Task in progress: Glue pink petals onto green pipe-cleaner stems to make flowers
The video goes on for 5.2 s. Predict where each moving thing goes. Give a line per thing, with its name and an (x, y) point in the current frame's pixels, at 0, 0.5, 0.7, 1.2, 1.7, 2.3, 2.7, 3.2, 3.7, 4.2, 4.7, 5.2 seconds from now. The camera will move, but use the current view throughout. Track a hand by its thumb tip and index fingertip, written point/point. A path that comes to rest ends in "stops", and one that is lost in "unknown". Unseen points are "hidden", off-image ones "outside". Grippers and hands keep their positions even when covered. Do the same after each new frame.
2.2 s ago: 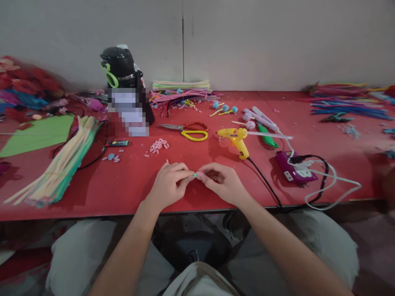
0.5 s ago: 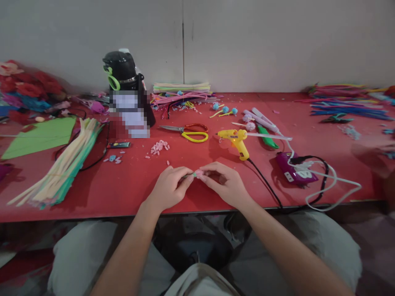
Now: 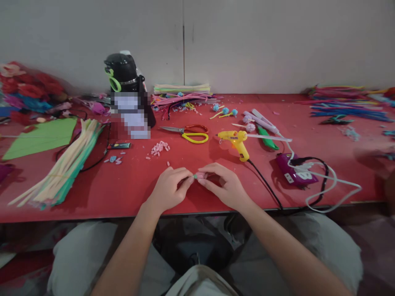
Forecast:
pink flower on green stem: (199, 176) (193, 174) (184, 173) (182, 174) (177, 156) (188, 164) (186, 162) stops
yellow hot glue gun: (236, 140) (236, 140) (236, 140) (236, 140) (236, 140) (235, 139) (235, 138) (221, 166) (219, 168) (219, 167) (219, 166) (227, 158)
left hand: (194, 177)/(191, 185) (191, 173)/(192, 181) (186, 173)/(190, 180) (185, 174)/(187, 182) (178, 164)/(180, 172) (183, 165)/(183, 179) (181, 164)/(181, 176) stops
right hand: (201, 181)/(198, 173) (206, 179)/(203, 170) (206, 178)/(203, 170) (206, 177)/(202, 173) (204, 176)/(205, 182) (235, 148)/(243, 147) (226, 151)/(225, 150) (212, 174)/(213, 179) (210, 175)/(210, 179) (210, 174)/(210, 180) (210, 174)/(208, 177) (218, 164)/(215, 163)

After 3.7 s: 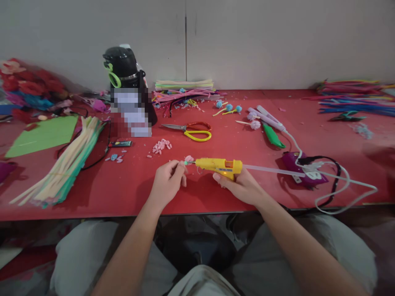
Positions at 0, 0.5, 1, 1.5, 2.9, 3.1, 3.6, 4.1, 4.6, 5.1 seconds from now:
pink flower on green stem: (188, 160) (188, 160) (188, 160) (187, 159) (144, 148) (161, 152) (194, 165) (200, 168) (201, 169) (201, 165)
yellow hot glue gun: (223, 167) (223, 167) (223, 166) (231, 157) (244, 142) stops
small pink petal: hidden hidden hidden hidden hidden hidden (202, 176) (207, 175) (207, 175) (211, 170)
left hand: (183, 163)/(185, 175) (183, 163)/(185, 175) (182, 163)/(184, 175) (181, 163)/(183, 175) (149, 154)/(142, 162) (168, 158)/(161, 168) (203, 177)/(195, 182) (206, 175)/(192, 183) (206, 176)/(199, 185) (199, 167)/(197, 178)
right hand: (213, 174)/(213, 178) (213, 174)/(214, 179) (214, 173)/(211, 176) (222, 163)/(218, 161) (231, 198)/(252, 201) (210, 182)/(209, 181) (204, 176)/(203, 182) (205, 176)/(208, 179) (207, 176)/(207, 182) (213, 169)/(215, 174)

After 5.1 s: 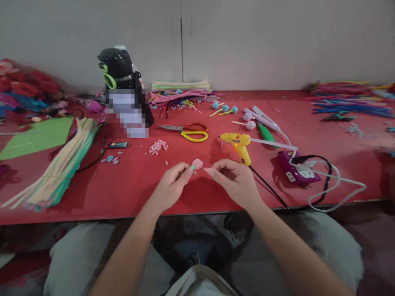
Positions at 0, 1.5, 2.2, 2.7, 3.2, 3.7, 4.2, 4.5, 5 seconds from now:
pink flower on green stem: (196, 165) (201, 172) (203, 173) (203, 174) (203, 176) (200, 172) (190, 175) (194, 169) (193, 162)
left hand: (194, 168)/(193, 178) (200, 174)/(199, 182) (201, 176)/(200, 184) (200, 175)/(199, 185) (202, 177)/(201, 187) (196, 172)/(194, 182) (190, 175)/(190, 186) (190, 172)/(192, 183) (188, 167)/(190, 176)
right hand: (208, 169)/(211, 174) (207, 171)/(208, 176) (205, 172)/(210, 169) (210, 171)/(212, 168) (205, 174)/(209, 171) (221, 164)/(217, 169) (211, 173)/(213, 177) (206, 179)/(210, 183) (233, 154)/(248, 157)

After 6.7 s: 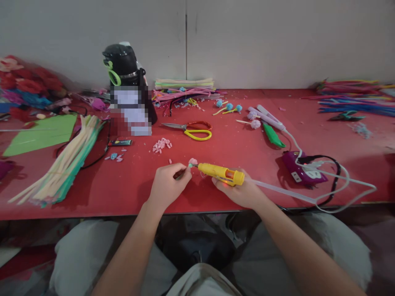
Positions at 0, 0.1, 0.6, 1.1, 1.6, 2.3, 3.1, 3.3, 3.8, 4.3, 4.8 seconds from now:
pink flower on green stem: (193, 163) (193, 163) (188, 157) (153, 143) (158, 144) (193, 160) (198, 166) (198, 166) (199, 167) (202, 169) (202, 170)
yellow hot glue gun: (222, 174) (222, 174) (241, 156) (247, 142) stops
left hand: (190, 169)/(187, 179) (190, 169)/(187, 179) (180, 162)/(177, 174) (157, 152)/(153, 153) (161, 151)/(156, 157) (197, 167)/(195, 171) (203, 175)/(199, 179) (202, 175)/(195, 184) (204, 176)/(189, 187) (204, 178)/(193, 188) (204, 178)/(200, 186)
right hand: (214, 180)/(219, 187) (214, 180)/(220, 187) (230, 161)/(232, 163) (245, 157)/(256, 155) (242, 175)/(261, 187) (205, 178)/(196, 167) (204, 178)/(204, 181) (203, 179)/(204, 183) (201, 182)/(213, 181) (205, 181)/(202, 179) (206, 180)/(209, 185)

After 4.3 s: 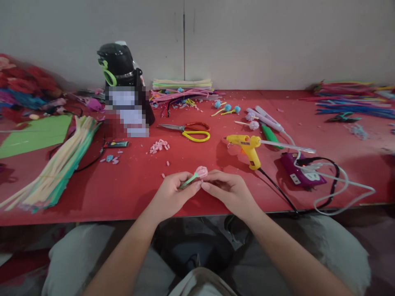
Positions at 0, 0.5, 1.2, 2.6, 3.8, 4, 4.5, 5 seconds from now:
left hand: (202, 182)/(191, 192) (203, 182)/(198, 190) (201, 181)/(199, 191) (191, 181)/(196, 179) (194, 185)/(198, 186) (196, 185)/(200, 185) (198, 184)/(201, 186) (195, 180)/(194, 194)
right hand: (203, 185)/(200, 182) (204, 184)/(207, 189) (203, 182)/(204, 187) (204, 176)/(203, 180) (204, 177)/(207, 172) (204, 177)/(205, 175) (202, 178)/(205, 175) (209, 177)/(207, 172)

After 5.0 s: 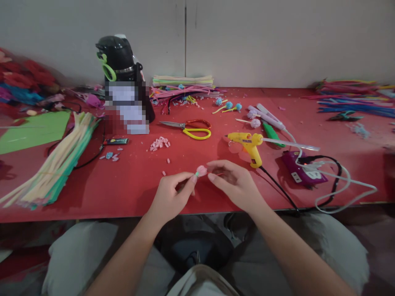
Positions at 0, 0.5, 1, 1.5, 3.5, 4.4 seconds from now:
pink flower on green stem: (201, 171) (190, 163) (185, 162) (186, 163) (159, 151) (150, 137)
yellow hot glue gun: (248, 142) (248, 143) (231, 162) (220, 170) hidden (250, 140)
left hand: (196, 177)/(195, 192) (186, 171)/(187, 179) (183, 170)/(183, 177) (183, 171)/(183, 177) (163, 162)/(160, 165) (156, 148)/(152, 148)
right hand: (211, 174)/(209, 169) (244, 152)/(258, 156) (222, 169)/(222, 177) (213, 178)/(211, 181) unknown

